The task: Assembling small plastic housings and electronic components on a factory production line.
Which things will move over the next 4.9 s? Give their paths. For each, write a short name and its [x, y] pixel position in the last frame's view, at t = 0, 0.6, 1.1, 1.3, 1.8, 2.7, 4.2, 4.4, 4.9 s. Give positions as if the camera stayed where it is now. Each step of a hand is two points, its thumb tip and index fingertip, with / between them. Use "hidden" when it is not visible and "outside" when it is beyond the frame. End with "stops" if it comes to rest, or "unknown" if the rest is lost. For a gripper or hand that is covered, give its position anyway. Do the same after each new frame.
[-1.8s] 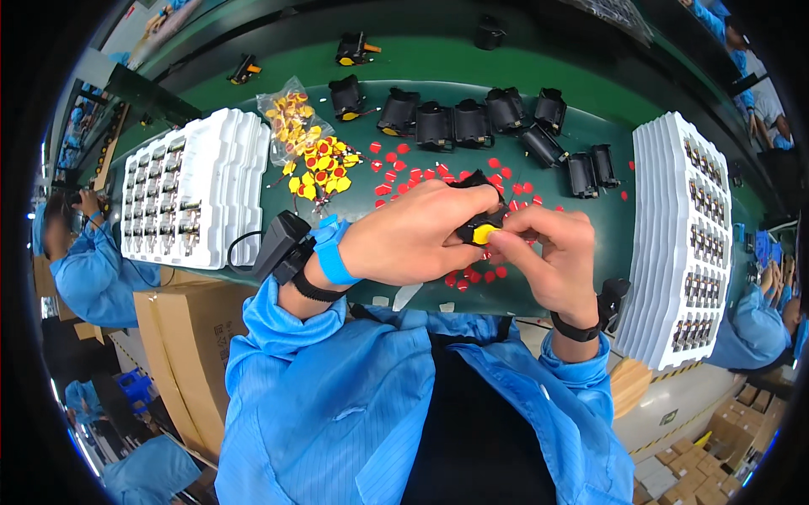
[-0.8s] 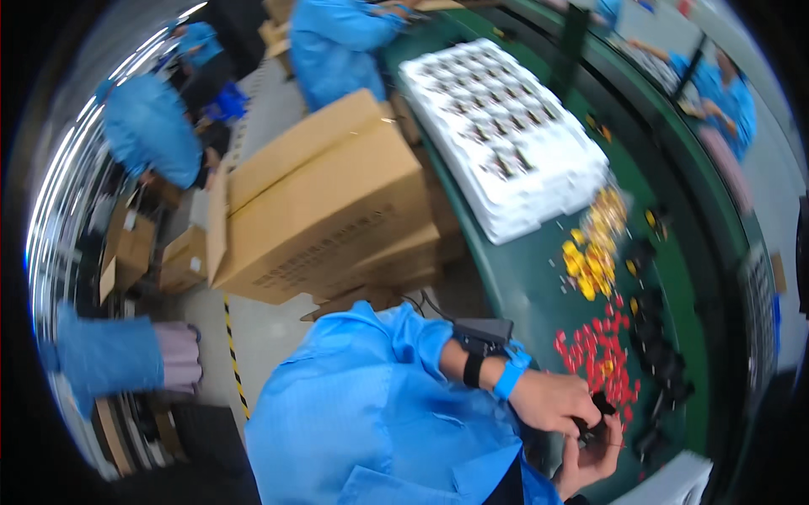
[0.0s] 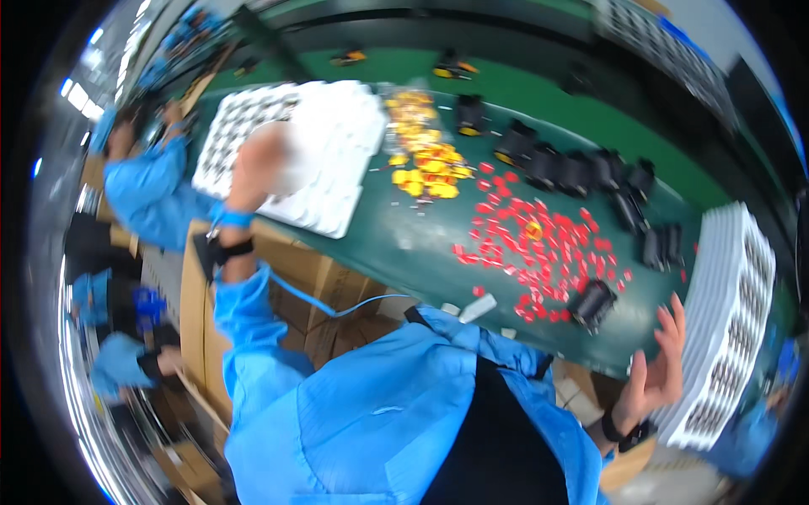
black plastic housing: [592, 304] [592, 304] [592, 320] [592, 321] [593, 318] [581, 306] [588, 311] [584, 313] [580, 318]
small printer mechanism: [466, 292] [563, 356] [592, 338] [585, 334] [583, 329] [575, 322] [578, 318] [575, 319] [569, 325]
left hand: [282, 160]/[286, 138] [550, 339]/[588, 315] [562, 331]/[615, 296] [559, 332]/[615, 294] [558, 333]/[614, 293] [564, 330]/[605, 272] [580, 322]/[601, 294] [575, 320]/[595, 297] [572, 326]/[591, 300]
right hand: [639, 354]/[657, 328] [571, 372]/[611, 330] [589, 356]/[627, 323] [583, 356]/[615, 325] [581, 353]/[610, 322] [579, 353]/[596, 315] [597, 324]/[613, 295] [592, 326]/[609, 297] [582, 324]/[590, 320]

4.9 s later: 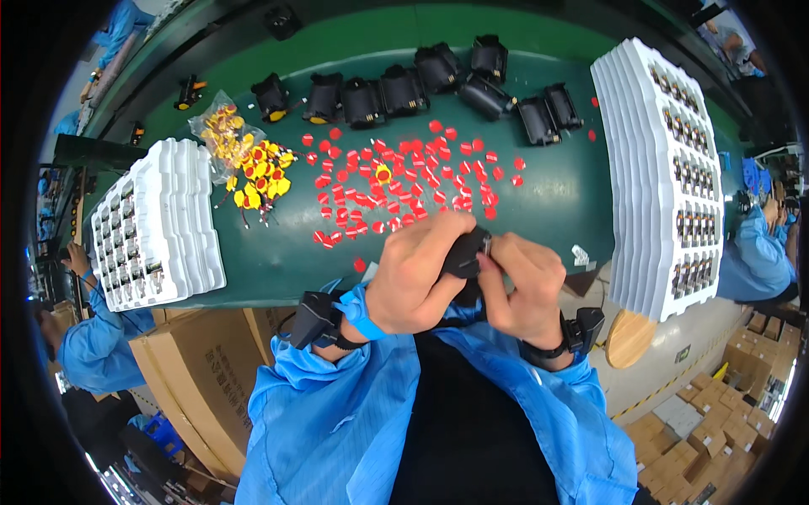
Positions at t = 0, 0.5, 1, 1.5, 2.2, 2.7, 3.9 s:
black plastic housing: [465, 256] [517, 14] [457, 15] stops
yellow wired disc: hidden hidden hidden hidden [355, 232] [405, 238] [451, 253]
left hand: [465, 267]/[469, 229] [277, 284]/[253, 270] [238, 202]/[232, 205] [236, 203]/[230, 209] [359, 261]/[370, 260] [394, 240]/[406, 252] [442, 268]/[448, 265]
right hand: [480, 256]/[485, 249] [533, 11]/[547, 10] [533, 6]/[530, 11] [470, 246]/[465, 239] [363, 266]/[349, 240] [424, 250]/[415, 232] [462, 247]/[458, 267]

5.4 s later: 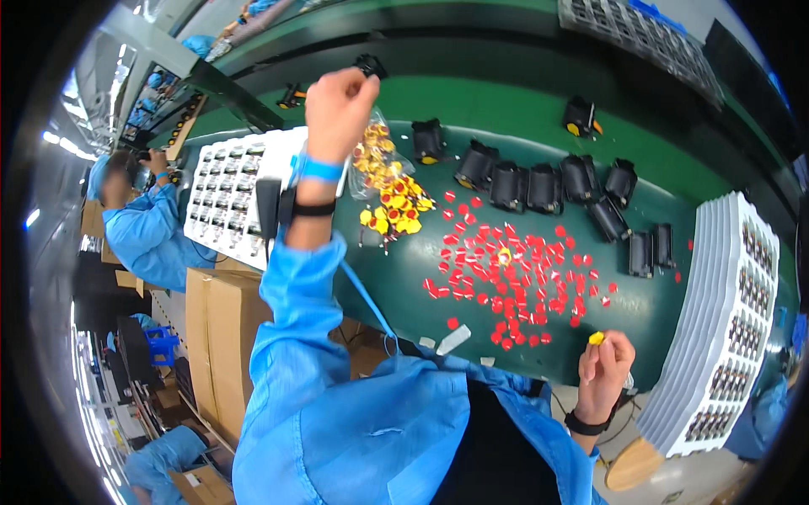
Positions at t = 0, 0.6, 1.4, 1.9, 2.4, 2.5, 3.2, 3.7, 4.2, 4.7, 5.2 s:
black plastic housing: [369, 67] [416, 141] [501, 303] [517, 325] [496, 318] [508, 321] [524, 328] [557, 334] [547, 330] [593, 334] [589, 328]
yellow wired disc: [595, 338] [594, 319] [543, 339] [516, 345] [499, 332] [496, 330] [530, 346] [553, 356] [548, 353] hidden hidden
small printer mechanism: [253, 246] [253, 246] [253, 246] [253, 246] [253, 246] [253, 246] [253, 246] [253, 246] [253, 246] [244, 241] [235, 235]
left hand: [376, 80]/[364, 95] [423, 69]/[423, 55] [510, 334]/[509, 311] [509, 360]/[505, 343] [484, 326]/[495, 303] [489, 318]/[502, 296] [509, 323]/[523, 304] [539, 366]/[551, 343] [539, 350]/[548, 334] [255, 228]/[257, 214] [232, 243]/[230, 220]
right hand: [607, 338]/[601, 339] [605, 322]/[599, 310] [555, 343]/[552, 340] [527, 351]/[535, 350] [504, 357]/[519, 310] [508, 356]/[523, 311] [517, 352]/[552, 318] [559, 365]/[581, 306] [543, 351]/[570, 305] [590, 354]/[603, 330] [619, 383]/[630, 369]

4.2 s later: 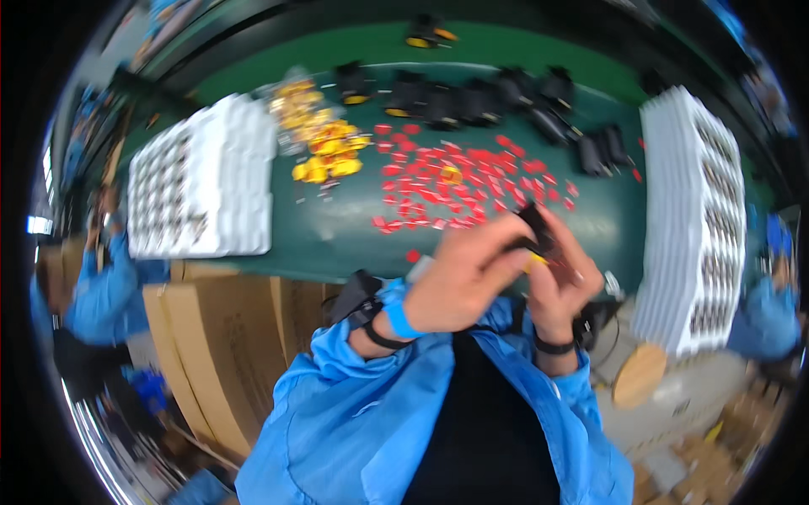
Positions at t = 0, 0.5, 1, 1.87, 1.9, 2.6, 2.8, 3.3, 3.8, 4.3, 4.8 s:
black plastic housing: [532, 232] [575, 245] [572, 233] [571, 237] [569, 236] [551, 256] [551, 255] [549, 256] [545, 254] [540, 255] [533, 258]
small printer mechanism: [196, 229] [188, 216] [183, 207] [629, 263] [629, 261] [585, 255] [596, 255] [580, 260] [587, 259] [574, 263] [563, 264]
left hand: [528, 255]/[534, 236] [203, 195]/[203, 180] [182, 219]/[177, 193] [543, 247]/[572, 198] [541, 250]/[572, 201] [515, 291]/[556, 224] [514, 288]/[555, 224] [517, 289]/[557, 220] [518, 290]/[548, 214] [514, 289]/[550, 213] [510, 291]/[542, 217]
right hand: [531, 261]/[548, 209] [575, 270]/[583, 242] [616, 287]/[626, 269] [604, 295]/[635, 251] [603, 294]/[635, 248] [570, 297]/[585, 243] [579, 299]/[596, 244] [566, 300]/[577, 252] [567, 301]/[583, 247] [558, 302]/[571, 250] [549, 309]/[564, 260]

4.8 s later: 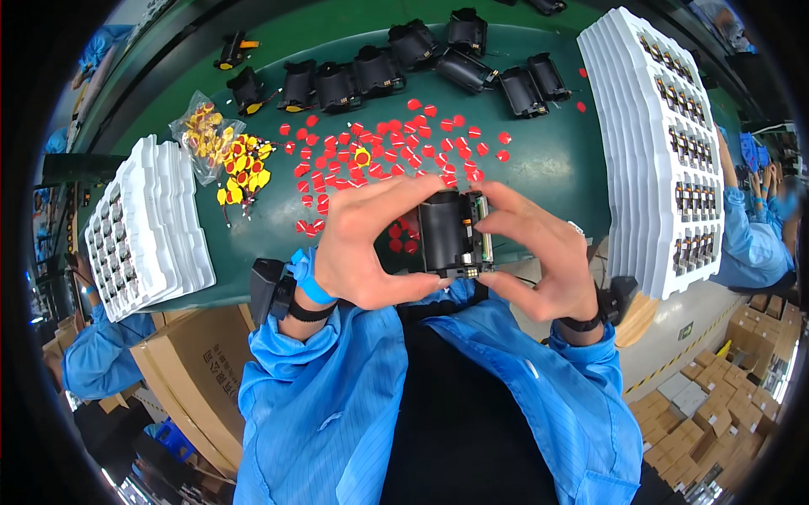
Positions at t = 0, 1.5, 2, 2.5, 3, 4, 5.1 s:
black plastic housing: [445, 234] [441, 228] [430, 238] [354, 2] [368, 1] [307, 9] [307, 9]
yellow wired disc: hidden hidden hidden hidden [370, 13] [301, 18] [301, 18]
small printer mechanism: [479, 232] [472, 220] [445, 225] hidden hidden hidden hidden
yellow wired disc: hidden hidden hidden hidden hidden [376, 210] [455, 212]
left hand: [431, 275]/[442, 184] [450, 230]/[447, 195] [424, 256]/[426, 202] [265, 238]/[222, 211] [239, 229]/[233, 221] [371, 229]/[375, 213] [447, 225]/[455, 219]
right hand: [486, 281]/[485, 225] [476, 236]/[477, 213] [450, 241]/[455, 227] outside outside [386, 220]/[385, 225] [470, 208]/[459, 238]

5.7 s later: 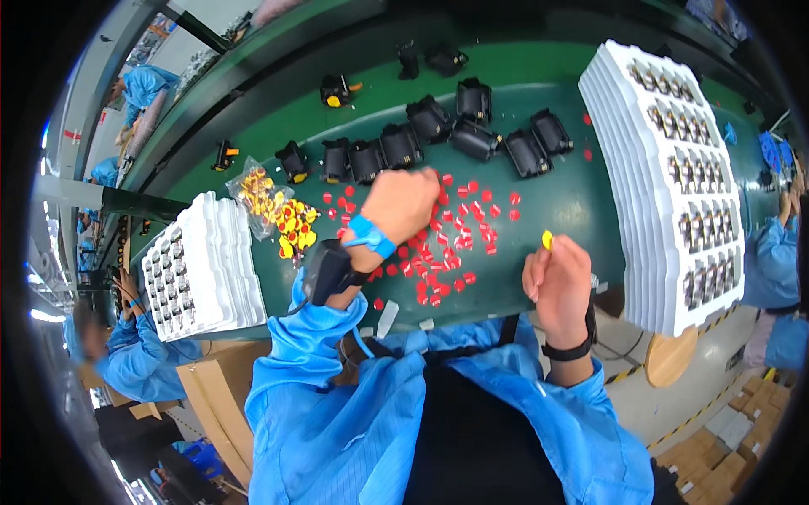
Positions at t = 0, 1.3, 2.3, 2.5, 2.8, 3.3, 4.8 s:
yellow wired disc: [547, 240] [495, 242] [443, 266] [443, 286] [442, 278] hidden hidden
black plastic housing: [407, 59] [455, 220] [424, 247] [428, 266] [431, 263] [443, 264] [436, 263]
left hand: [426, 194]/[416, 189] [464, 257]/[459, 231] [450, 286]/[438, 266] [452, 308]/[442, 282] [446, 293]/[443, 268] [452, 296]/[452, 282] [378, 370]/[389, 352]
right hand: [558, 241]/[545, 264] [505, 248]/[508, 246] [452, 270]/[457, 245] [449, 287]/[441, 223] [449, 278]/[446, 221] [454, 292]/[455, 242] [408, 384]/[361, 320]

